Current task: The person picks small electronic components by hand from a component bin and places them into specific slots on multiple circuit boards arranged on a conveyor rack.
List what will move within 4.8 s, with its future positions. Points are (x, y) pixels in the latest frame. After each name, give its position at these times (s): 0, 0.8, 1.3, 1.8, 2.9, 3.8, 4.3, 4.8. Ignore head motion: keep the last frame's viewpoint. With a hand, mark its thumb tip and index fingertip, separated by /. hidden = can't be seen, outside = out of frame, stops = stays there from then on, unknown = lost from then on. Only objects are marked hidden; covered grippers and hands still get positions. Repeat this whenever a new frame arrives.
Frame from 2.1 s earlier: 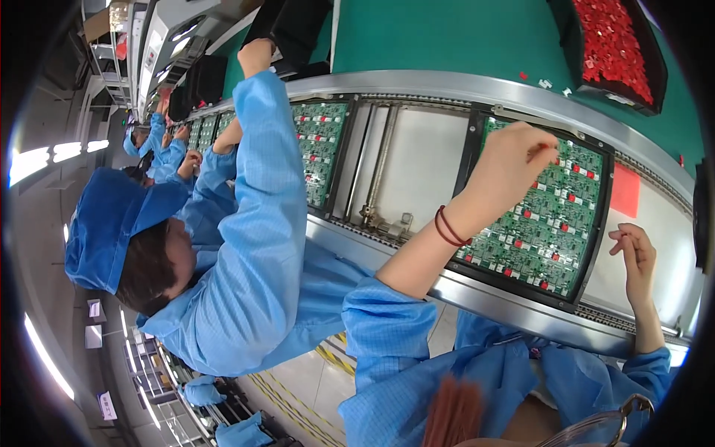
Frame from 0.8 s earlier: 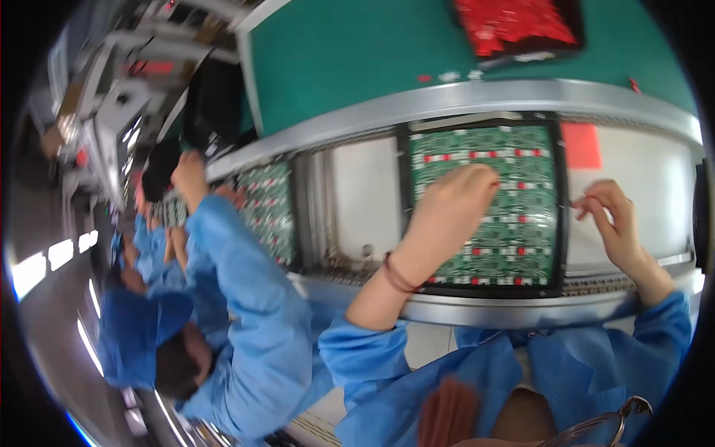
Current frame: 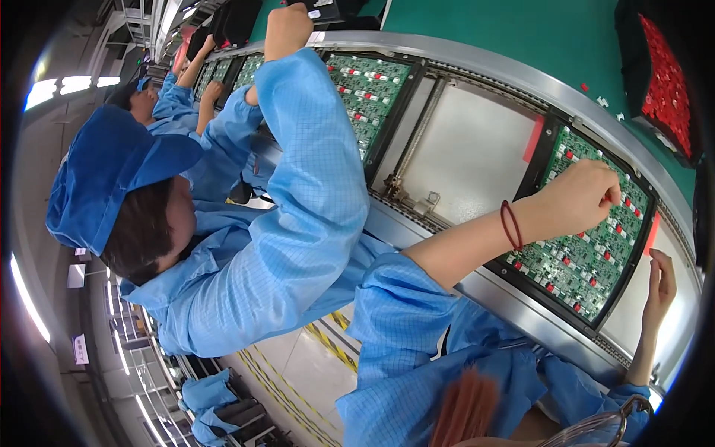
small red connector: (650, 254) (639, 260) (638, 237) (634, 205) (618, 190) (639, 209) stops
small red connector: (609, 196) (612, 189) (593, 188) (591, 198) (594, 206) hidden hidden hidden
left hand: (606, 204)/(609, 202) (611, 190)/(614, 191) (591, 191)/(600, 179) (587, 197)/(595, 177) (588, 198)/(598, 186) (599, 182)/(604, 178) (597, 188)/(597, 184) (594, 186)/(590, 182)
right hand: (656, 265)/(653, 256) (642, 272)/(640, 263) (652, 233)/(649, 223) (636, 217)/(632, 209) (620, 233)/(630, 202) (630, 237)/(640, 204) (636, 246)/(636, 227) unknown

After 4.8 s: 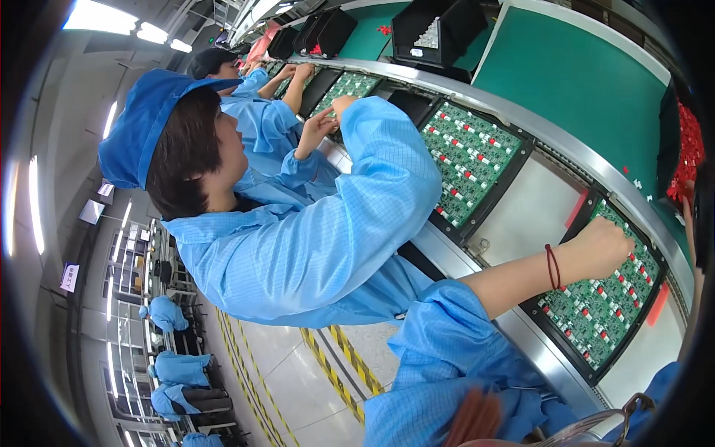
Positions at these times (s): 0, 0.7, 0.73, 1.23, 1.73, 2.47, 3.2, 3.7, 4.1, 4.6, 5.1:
small red connector: hidden hidden hidden hidden (628, 221) (599, 228) (579, 227) (582, 217) (579, 217) (606, 240) (570, 267)
small red connector: hidden hidden hidden hidden hidden (628, 301) (624, 302) (624, 299) (627, 303) (639, 310) (623, 327)
left hand: (615, 256)/(613, 252) (616, 253)/(609, 248) (617, 254)/(610, 249) (617, 245)/(611, 243) (624, 219)/(630, 226) (612, 241)/(613, 234) (601, 232)/(600, 225) (599, 232)/(604, 222) (594, 227)/(597, 218) (597, 247)/(600, 242) (581, 265)/(588, 258)

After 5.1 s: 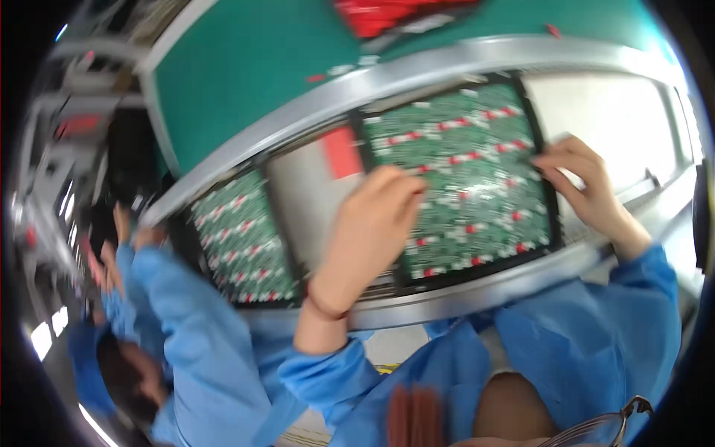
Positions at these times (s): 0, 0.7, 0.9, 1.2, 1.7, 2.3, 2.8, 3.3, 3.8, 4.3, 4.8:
small red connector: (421, 192) (416, 210) (412, 208) (419, 209) stops
small red connector: (536, 165) (533, 181) (534, 178) (528, 173) (515, 181) stops
handful of red connectors: hidden hidden hidden hidden hidden hidden hidden (357, 2) outside (351, 176) (372, 161)
left hand: (419, 200)/(419, 186) (424, 214)/(427, 204) (425, 211)/(426, 203) (424, 212)/(426, 203) (388, 192)/(386, 182) (398, 178)/(392, 176) (416, 189)/(410, 186) (411, 185)/(401, 186) (336, 141)/(363, 140) (314, 133)/(369, 135) (358, 133)/(384, 126)
right hand: (550, 172)/(541, 162) (543, 184)/(539, 176) (540, 180)/(538, 173) (537, 177)/(528, 152) (544, 167)/(541, 143) (525, 128)/(532, 119) (377, 16)/(359, 1) (370, 11)/(358, 0) outside (363, 177)/(343, 171) (391, 162)/(369, 156)

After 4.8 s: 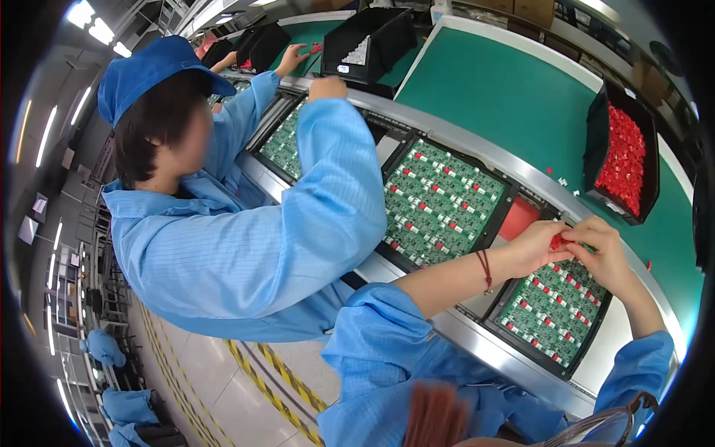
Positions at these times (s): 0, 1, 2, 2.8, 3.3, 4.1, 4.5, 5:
handful of red connectors: (557, 241) (535, 229) (539, 249) (541, 262) (536, 265) (526, 270) (526, 269) (530, 265)
left hand: (561, 222)/(571, 232) (549, 212)/(554, 211) (556, 251)/(558, 253) (549, 265)/(557, 267) (548, 262)/(539, 273) (537, 285)/(537, 285) (534, 286)/(536, 286) (540, 268)/(544, 274)
right hand: (570, 249)/(567, 238) (571, 309)/(572, 293) (573, 282)/(577, 261) (583, 320)/(587, 314) (572, 346)/(576, 340) (570, 347)/(575, 344) (573, 329)/(576, 314) (544, 287)/(543, 272)

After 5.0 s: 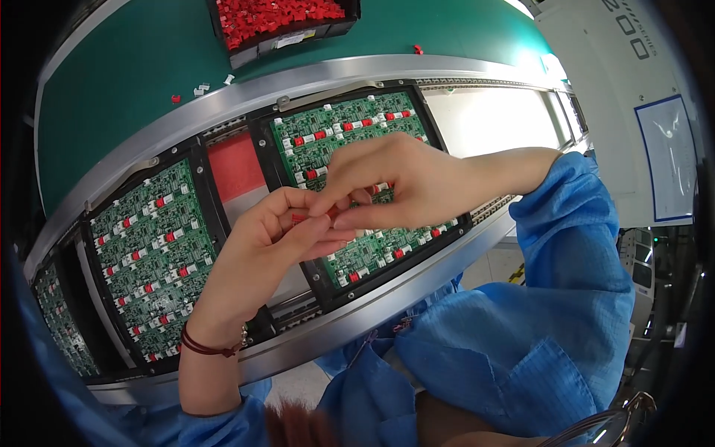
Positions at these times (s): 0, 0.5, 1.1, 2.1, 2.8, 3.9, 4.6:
handful of red connectors: (302, 219) (272, 240) (282, 239) (210, 182) (264, 205) (241, 201) (228, 238)
small red connector: hidden hidden hidden hidden hidden (247, 195) (410, 204)
left hand: (318, 211)/(331, 204) (272, 192)/(303, 186) (265, 207)/(298, 197) (198, 181)/(212, 159) (257, 212)/(273, 191) (217, 198)/(250, 200) (242, 243)/(258, 215)
right hand: (347, 222)/(326, 212) (300, 216)/(284, 189) (309, 217)/(300, 197) (456, 233)/(455, 224) (401, 213)/(377, 193) (249, 216)/(222, 194) (417, 213)/(407, 200)

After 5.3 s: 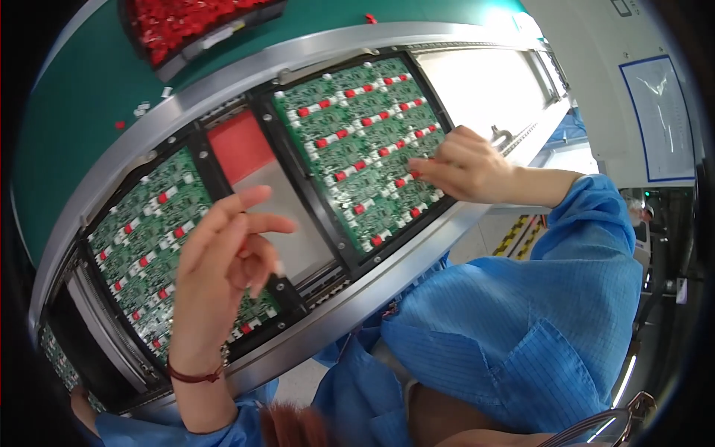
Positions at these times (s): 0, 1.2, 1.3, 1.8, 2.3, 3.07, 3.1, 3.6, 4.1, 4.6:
handful of red connectors: (242, 254) (229, 254) (227, 252) (216, 241) hidden hidden hidden hidden (189, 275) (183, 261)
small red connector: hidden (279, 226) (344, 181) (438, 197) (438, 204) hidden hidden hidden (426, 215) (426, 215)
small red connector: hidden hidden hidden hidden hidden hidden hidden (228, 264) (320, 140) (395, 185)
left hand: (237, 214)/(267, 196) (213, 224)/(243, 209) (204, 214)/(219, 227) (205, 217)/(236, 219) (210, 235)/(220, 247) (241, 257)/(260, 241) (235, 254)/(255, 235) (210, 255)/(235, 223) (198, 276)/(207, 233) (187, 259)/(206, 231)
right hand: (427, 179)/(415, 167) (305, 224)/(289, 208) (356, 196)/(343, 181) (446, 201)/(434, 193) (444, 206)/(442, 198) (392, 209)/(371, 196) (375, 220)/(351, 207) (247, 279)/(229, 258) (328, 151)/(315, 147) (400, 196)/(388, 186)

